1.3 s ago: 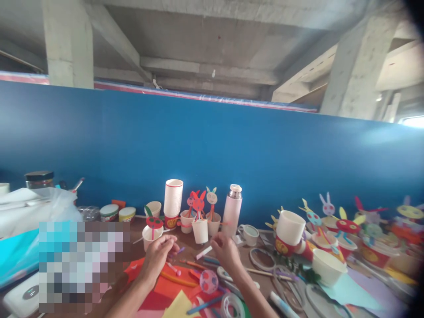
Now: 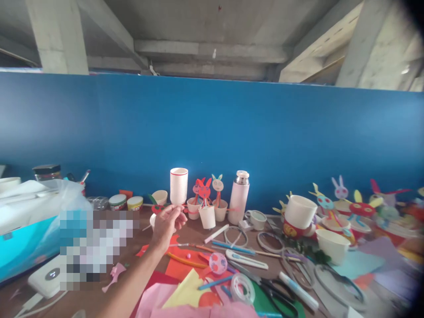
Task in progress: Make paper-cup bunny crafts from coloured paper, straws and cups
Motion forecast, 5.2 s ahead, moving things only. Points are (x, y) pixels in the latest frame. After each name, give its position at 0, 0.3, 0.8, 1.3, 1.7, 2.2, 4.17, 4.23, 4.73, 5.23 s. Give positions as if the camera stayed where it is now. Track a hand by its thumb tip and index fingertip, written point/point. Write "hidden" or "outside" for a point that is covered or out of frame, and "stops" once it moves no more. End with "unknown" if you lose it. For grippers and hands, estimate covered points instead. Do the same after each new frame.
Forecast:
purple straw: hidden hidden (183, 257) (180, 255) (177, 251) (180, 252) (194, 299) stops
blue straw: (215, 283) (215, 283) hidden hidden hidden hidden (216, 245) (207, 248) (176, 264) (173, 264)
large pink paper sheet: (182, 307) (192, 300) (210, 286) stops
left hand: (182, 206)/(184, 209) (178, 213)/(180, 217) (175, 240)/(180, 244) (182, 248)/(179, 254) (185, 249)/(186, 251) (188, 254)/(187, 260) (195, 271)/(185, 285) (195, 270)/(190, 279) (179, 245)/(179, 267) unknown

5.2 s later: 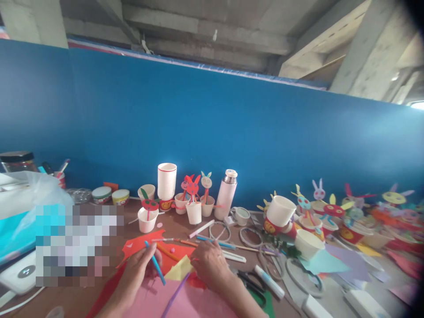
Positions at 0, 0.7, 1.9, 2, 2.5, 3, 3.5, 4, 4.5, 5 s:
blue straw: (155, 263) (153, 262) (158, 254) (160, 253) (160, 254) (161, 246) (166, 238) (164, 243) (171, 250) (176, 245)
bunch of blue and pale straws: (215, 242) (215, 242) (215, 242) (215, 242) (215, 242) (215, 242) (210, 234) (206, 239) (201, 244) (187, 250)
orange straw: (168, 253) (170, 244) (201, 230) stops
right hand: (198, 258)/(196, 265) (181, 247)/(178, 250) (205, 246)/(203, 248) (205, 253)/(202, 253) (206, 256)/(203, 262) (222, 244)/(219, 247) (220, 237)/(216, 241) unknown

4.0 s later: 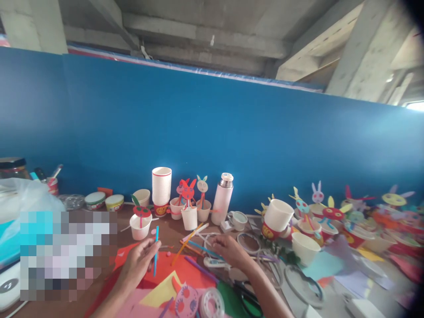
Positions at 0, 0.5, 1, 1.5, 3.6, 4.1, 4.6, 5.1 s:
blue straw: (156, 251) (164, 258) (168, 255) (174, 251) stops
bunch of blue and pale straws: (200, 246) (193, 253) (179, 259) (173, 263) hidden (170, 271) (172, 267) (175, 265)
left hand: (163, 241)/(159, 248) (163, 246)/(163, 241) (179, 256)/(182, 258) (174, 249)/(174, 257) unknown

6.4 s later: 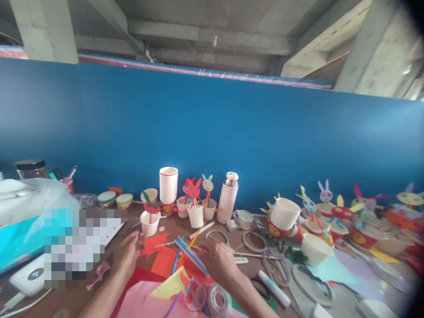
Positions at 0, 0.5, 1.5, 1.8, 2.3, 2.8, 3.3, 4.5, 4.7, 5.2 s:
white paper cup with red green-eared bunny: (150, 223) (159, 228) (181, 238) (195, 246) (194, 247) (194, 252) (198, 254) stops
bunch of blue and pale straws: (193, 257) (207, 273) stops
right hand: (202, 251)/(200, 254) (178, 234)/(177, 233) (187, 243)/(187, 225) (199, 250)/(203, 227) (208, 241)/(209, 233) (211, 240)/(210, 246) (214, 238)/(213, 245) (214, 241)/(214, 247) (214, 242)/(214, 247) (212, 236)/(211, 246)

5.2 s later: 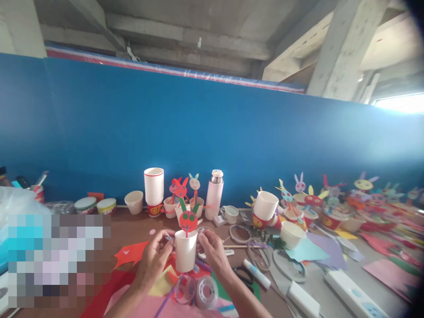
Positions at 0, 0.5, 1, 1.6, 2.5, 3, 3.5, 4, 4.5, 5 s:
white paper cup with red green-eared bunny: (185, 251) (184, 247) (183, 246) (173, 242) (139, 225) (148, 222) (142, 219) (135, 217) stops
bunch of blue and pale straws: (194, 266) (194, 266) (194, 266) (194, 266) (194, 266) (180, 257) (169, 253) (195, 259) stops
left hand: (175, 238)/(175, 237) (174, 236)/(176, 235) (180, 240)/(184, 233) (172, 239)/(174, 230) (142, 229)/(138, 232) (153, 224)/(150, 223) (148, 222)/(142, 228) (138, 217)/(139, 218) stops
right hand: (199, 232)/(198, 242) (191, 242)/(187, 235) (192, 240)/(189, 234) (201, 229)/(197, 230) (187, 282)/(182, 276) (199, 277)/(193, 279) (178, 252)/(172, 253) (171, 241)/(169, 244) (151, 231)/(155, 227) (152, 232)/(155, 228)

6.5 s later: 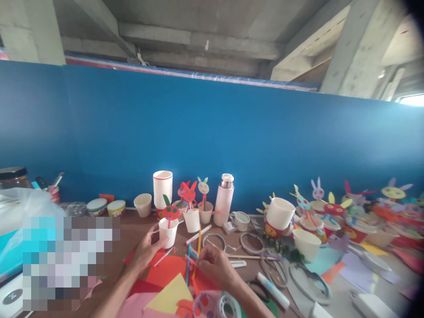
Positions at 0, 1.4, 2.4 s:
small pink paper circle: (197, 257) (194, 259) (172, 285)
left hand: (168, 235)/(165, 224) (192, 254)/(189, 258) (169, 287)/(170, 297)
right hand: (203, 264)/(201, 264) (194, 255)/(199, 254) (181, 292)/(175, 291)

